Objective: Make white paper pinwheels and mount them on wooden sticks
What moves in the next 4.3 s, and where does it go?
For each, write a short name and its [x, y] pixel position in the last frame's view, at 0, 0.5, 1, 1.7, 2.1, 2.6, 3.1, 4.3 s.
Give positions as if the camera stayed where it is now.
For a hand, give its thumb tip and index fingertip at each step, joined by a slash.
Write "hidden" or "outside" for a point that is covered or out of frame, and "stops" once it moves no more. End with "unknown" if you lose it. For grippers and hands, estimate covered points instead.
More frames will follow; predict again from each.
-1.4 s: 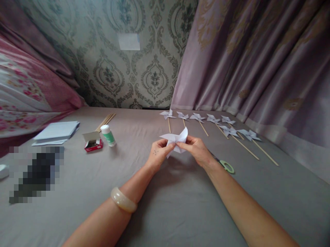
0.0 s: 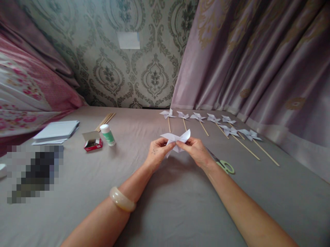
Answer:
left hand: [177, 143]/[175, 144] [176, 147]/[173, 148] [176, 147]/[174, 147] [176, 147]/[173, 142] [176, 147]/[173, 141] [169, 143]/[168, 140] [174, 145]/[173, 143] [165, 137]/[168, 146]

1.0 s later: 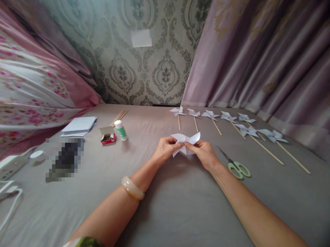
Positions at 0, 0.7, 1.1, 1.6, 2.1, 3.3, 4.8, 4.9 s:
left hand: [186, 144]/[184, 144] [186, 144]/[183, 139] [186, 144]/[184, 138] [179, 140]/[179, 137] [184, 142]/[184, 140] [175, 134]/[177, 143] unknown

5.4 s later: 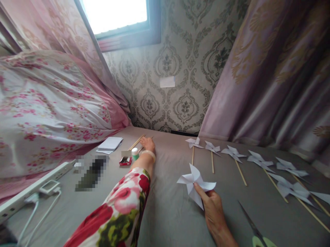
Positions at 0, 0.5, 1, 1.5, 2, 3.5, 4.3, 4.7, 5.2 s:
white paper pinwheel: [194, 183] [198, 182] [213, 177] [235, 157] [225, 160] [227, 167] [227, 165] [229, 167] [209, 151]
wooden stick: [143, 146] [167, 144] [170, 158] [187, 161] [196, 162] [201, 169] [189, 175] [189, 174] hidden
left hand: [150, 140]/[148, 140] [169, 144]/[172, 143] [178, 161]/[184, 155] [195, 158]/[197, 157] [203, 162]/[207, 155] [211, 172]/[221, 163] [209, 171]/[220, 166] [208, 173]/[222, 167] [202, 162]/[204, 167]
right hand: [194, 183]/[194, 182] [198, 184]/[198, 180] [211, 180]/[214, 179] [229, 157]/[232, 161] [220, 157]/[220, 161] [218, 159]/[217, 166] [219, 163]/[221, 170] [221, 162]/[222, 165] [207, 155]/[207, 152]

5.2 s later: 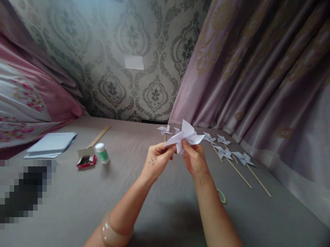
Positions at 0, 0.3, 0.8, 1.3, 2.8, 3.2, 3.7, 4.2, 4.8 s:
white paper pinwheel: [184, 137] [182, 138] [181, 139] [173, 142] [171, 143] [172, 144] [173, 143] [178, 141] [177, 141]
wooden stick: hidden hidden hidden [165, 166] [170, 167] [169, 168] [167, 166] [172, 160] [169, 162]
left hand: [180, 148]/[181, 151] [178, 148]/[179, 148] [179, 148]/[180, 147] [172, 149]/[172, 147] [172, 146]/[168, 146] [173, 147]/[169, 147] [172, 148]/[169, 149] [174, 173]/[171, 168] [167, 182]/[167, 180]
right hand: [183, 140]/[182, 138] [181, 140]/[181, 136] [180, 139]/[178, 138] [172, 142]/[172, 142] [172, 143]/[174, 145] [173, 144]/[177, 148] [171, 145]/[173, 148] [178, 141]/[177, 139] [178, 140]/[177, 140]

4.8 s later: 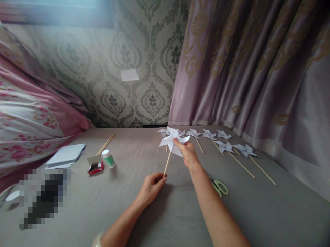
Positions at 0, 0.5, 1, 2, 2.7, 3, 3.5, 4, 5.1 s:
white paper pinwheel: [174, 140] [169, 140] [165, 139] [163, 138] [163, 138] [163, 137] [167, 139] [167, 139] [149, 131]
wooden stick: [168, 160] [163, 159] [160, 158] [159, 157] [160, 157] [160, 157] [162, 158] [161, 158] [153, 152]
small metal thumbtack: hidden [169, 140] [165, 139] [163, 138] [164, 138] [163, 138] [167, 139] [167, 139] [149, 131]
left hand: [168, 178]/[169, 177] [162, 174]/[164, 174] [160, 173]/[162, 172] [159, 173]/[161, 172] [159, 174]/[161, 172] [159, 174]/[161, 172] [160, 175]/[162, 173] [160, 174]/[162, 173] [160, 167]/[159, 165]
right hand: [173, 139]/[174, 140] [187, 140]/[183, 131] [186, 145]/[179, 129] [175, 148]/[171, 143] [177, 151]/[175, 138] [171, 166]/[163, 167] [183, 149]/[179, 137] [173, 157]/[169, 153] [154, 162]/[155, 161]

